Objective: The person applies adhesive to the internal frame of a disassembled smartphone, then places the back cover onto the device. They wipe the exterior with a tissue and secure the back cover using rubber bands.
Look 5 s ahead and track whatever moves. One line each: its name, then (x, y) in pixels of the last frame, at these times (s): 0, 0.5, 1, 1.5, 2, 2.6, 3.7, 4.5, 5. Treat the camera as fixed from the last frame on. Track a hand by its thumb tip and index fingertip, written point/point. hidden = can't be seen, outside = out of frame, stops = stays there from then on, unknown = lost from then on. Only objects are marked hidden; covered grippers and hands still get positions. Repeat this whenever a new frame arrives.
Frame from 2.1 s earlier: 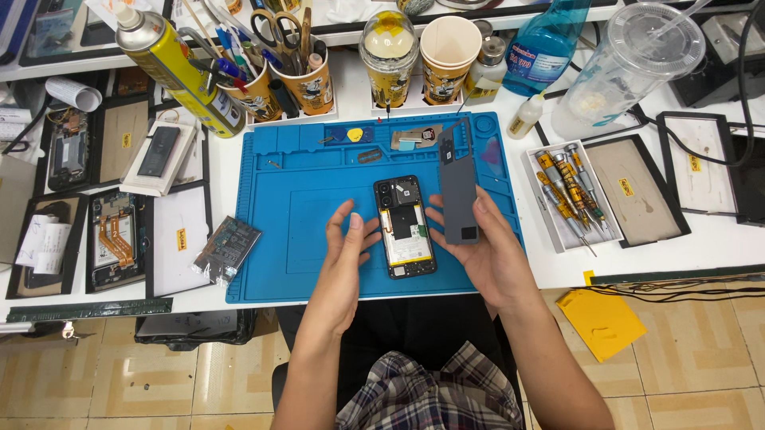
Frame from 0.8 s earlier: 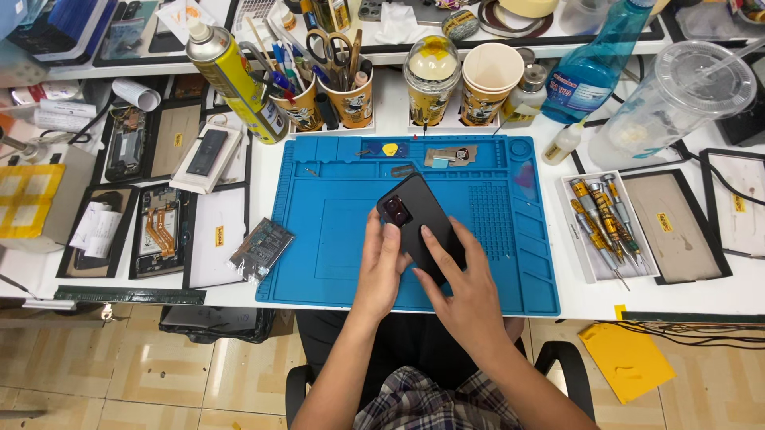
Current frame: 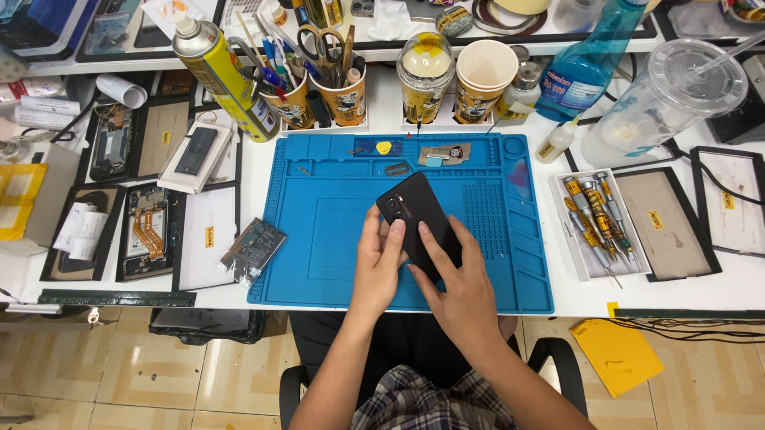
black smartphone body: (420, 231) (440, 245) (444, 252) (451, 239) (441, 218) (454, 210) (445, 252) (464, 272) (461, 280)
black phone back cover: (421, 227) (439, 246) (444, 256) (450, 239) (440, 218) (454, 210) (445, 251) hidden hidden
left hand: (395, 226)/(390, 200) (415, 246)/(422, 218) (429, 241)/(437, 231) (429, 251)/(425, 239) (425, 251)/(424, 236) (437, 280)/(419, 238) (413, 269)/(410, 251) (476, 312)/(457, 295) (478, 314)/(462, 294)
right hand: (416, 268)/(421, 225) (463, 229)/(462, 198) (466, 233)/(462, 225) (469, 219)/(459, 210) (457, 241)/(447, 222) (453, 268)/(456, 219) (447, 299)/(447, 260) (453, 281)/(438, 246) (448, 268)/(428, 240)

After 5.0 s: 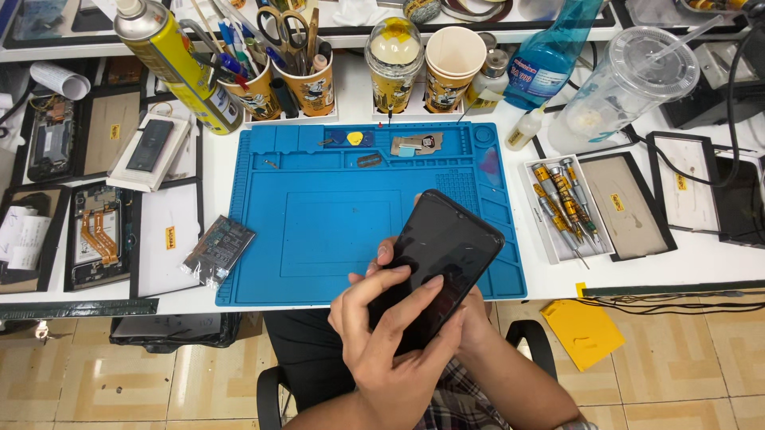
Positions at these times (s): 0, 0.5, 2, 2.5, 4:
black smartphone body: (433, 269) (411, 227) (402, 239) (388, 271) (396, 259)
black phone back cover: hidden hidden (402, 239) (388, 271) (396, 259)
white tissue: (355, 8) (355, 8) outside outside outside
left hand: (451, 302)/(434, 283) (406, 269)/(398, 238) (386, 238)/(382, 198) (380, 241)/(382, 213) (378, 241)/(399, 228)
right hand: (419, 257)/(399, 230) (413, 255)/(418, 194) outside outside outside

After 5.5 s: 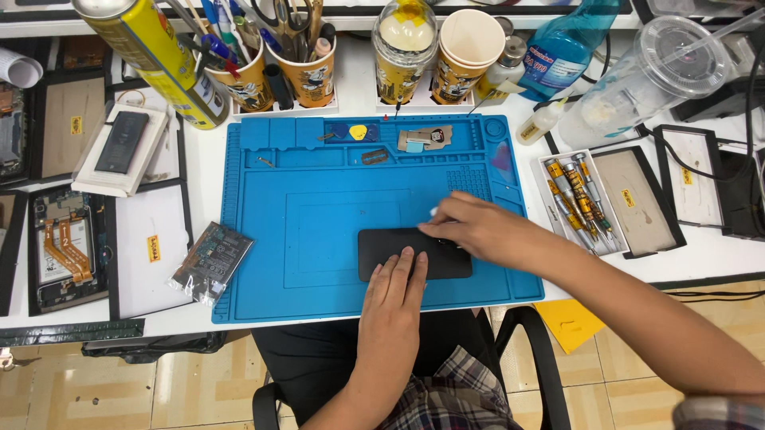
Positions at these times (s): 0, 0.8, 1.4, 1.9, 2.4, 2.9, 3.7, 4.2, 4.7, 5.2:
black smartphone body: (415, 253) (410, 258) (405, 263) (408, 254) (409, 252) (410, 254) (422, 254) (420, 250) (416, 254) (443, 250)
black phone back cover: (415, 253) (410, 258) (405, 263) (408, 254) (409, 252) (410, 254) (422, 254) (420, 250) (416, 254) (443, 250)
white tissue: (433, 215) (395, 226) (361, 254) (360, 257) (370, 268) (409, 266) (472, 259) (440, 220) (457, 188) (469, 195)
left hand: (407, 294)/(424, 257) (411, 296)/(420, 259) (452, 306)/(415, 269) (464, 316)/(416, 273) (344, 302)/(347, 263) (364, 284)/(378, 259) (408, 292)/(414, 247) (405, 281)/(410, 246) (401, 292)/(402, 228) (444, 286)/(401, 235)
right hand: (452, 232)/(420, 226) (405, 239)/(373, 228) (382, 266)/(347, 262) (380, 268)/(338, 269) (380, 277)/(358, 273) (423, 288)/(402, 280) (477, 279)/(463, 260) (447, 236)/(429, 232) (479, 193)/(452, 190) (441, 262)/(452, 206)

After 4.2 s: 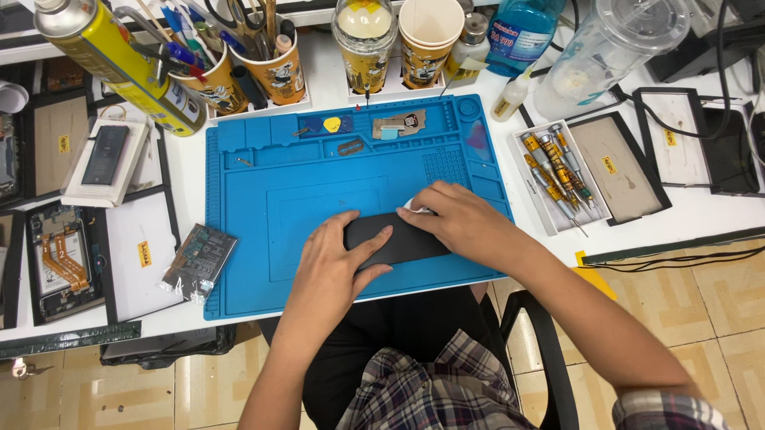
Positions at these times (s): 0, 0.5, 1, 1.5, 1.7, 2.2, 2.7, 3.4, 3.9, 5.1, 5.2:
black smartphone body: (398, 238) (393, 241) (411, 234) (432, 298) (431, 303) (427, 302) (427, 300) (423, 295) (426, 302) (435, 273) (438, 274)
black phone back cover: (398, 238) (393, 241) (411, 234) (432, 298) (431, 303) (427, 302) (427, 300) (423, 295) (426, 302) (435, 273) (438, 274)
white tissue: (415, 207) (430, 173) (438, 177) stops
left hand: (385, 269)/(388, 235) (382, 280)/(376, 217) (415, 269)/(363, 222) (384, 316)/(397, 288) (384, 322)/(396, 300) (382, 318)/(386, 304) (386, 335)/(386, 299) (395, 331)/(389, 297) (398, 335)/(390, 312) (402, 315)/(384, 292) (403, 315)/(388, 292)
right hand: (424, 221)/(407, 219) (453, 176)/(426, 175) (407, 246)/(420, 191) (420, 303)/(427, 241) (416, 310)/(425, 249) (409, 314)/(426, 256) (412, 309)/(425, 246) (409, 302)/(417, 244) (402, 320)/(417, 253) (411, 267)/(441, 219) (412, 268)/(445, 226)

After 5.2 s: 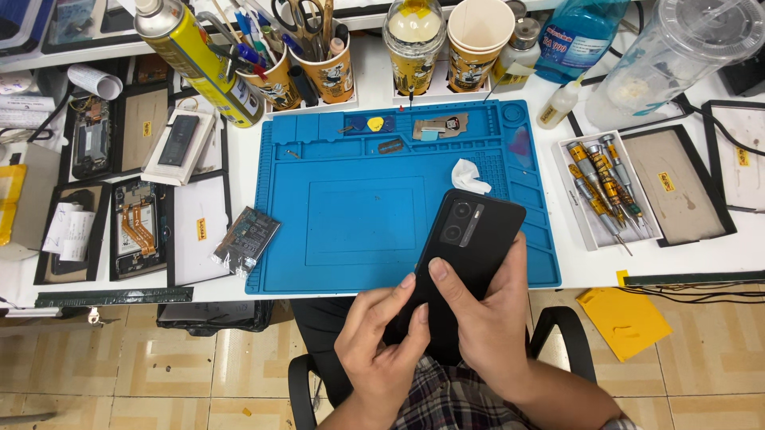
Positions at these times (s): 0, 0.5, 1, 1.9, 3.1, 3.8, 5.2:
black smartphone body: (460, 270) (427, 237) (439, 237) (451, 250) (456, 248) (427, 257) (419, 283)
black phone back cover: (460, 270) (430, 237) hidden hidden hidden (427, 257) (419, 283)
left hand: (423, 305)/(410, 281) (422, 279)/(390, 278) (445, 290)/(426, 317) (469, 303)/(459, 332) (478, 308)/(469, 317) (417, 294)/(409, 244) (409, 331)/(316, 286)
right hand: (435, 261)/(472, 224) (431, 244)/(447, 174) (453, 247)/(426, 182) (490, 256)/(413, 195) (500, 256)/(415, 191) (442, 292)/(409, 216) (434, 323)/(420, 232)

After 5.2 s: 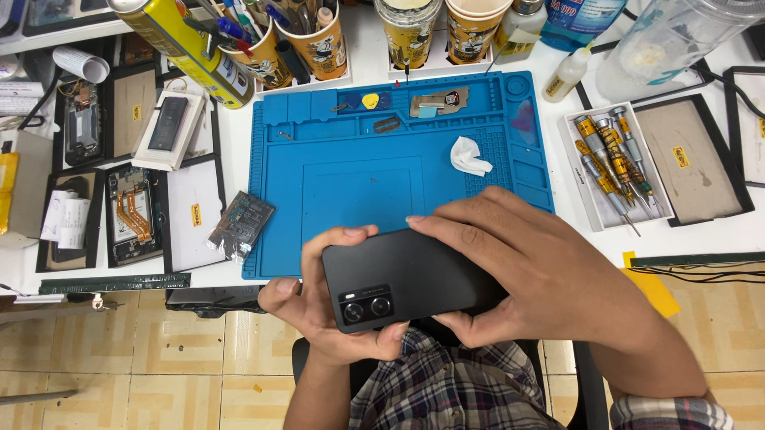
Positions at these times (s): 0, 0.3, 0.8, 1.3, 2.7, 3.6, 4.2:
black smartphone body: (416, 275) (414, 268) (414, 252) (415, 253) (392, 223) (402, 221) (400, 198)
black phone back cover: (416, 275) (414, 268) (414, 252) (415, 253) (390, 226) (399, 225) (400, 198)
left hand: (405, 325)/(304, 281) (403, 311)/(302, 266) (413, 290)/(354, 220) (410, 296)/(344, 215) (375, 214)/(366, 168) (387, 218)/(382, 172) (402, 214)/(379, 177)
right hand: (433, 314)/(416, 221) (435, 312)/(414, 217) (427, 295)/(405, 217) (427, 298)/(405, 217) (414, 249)/(394, 209) (412, 267)/(402, 201) (446, 219)/(439, 186)

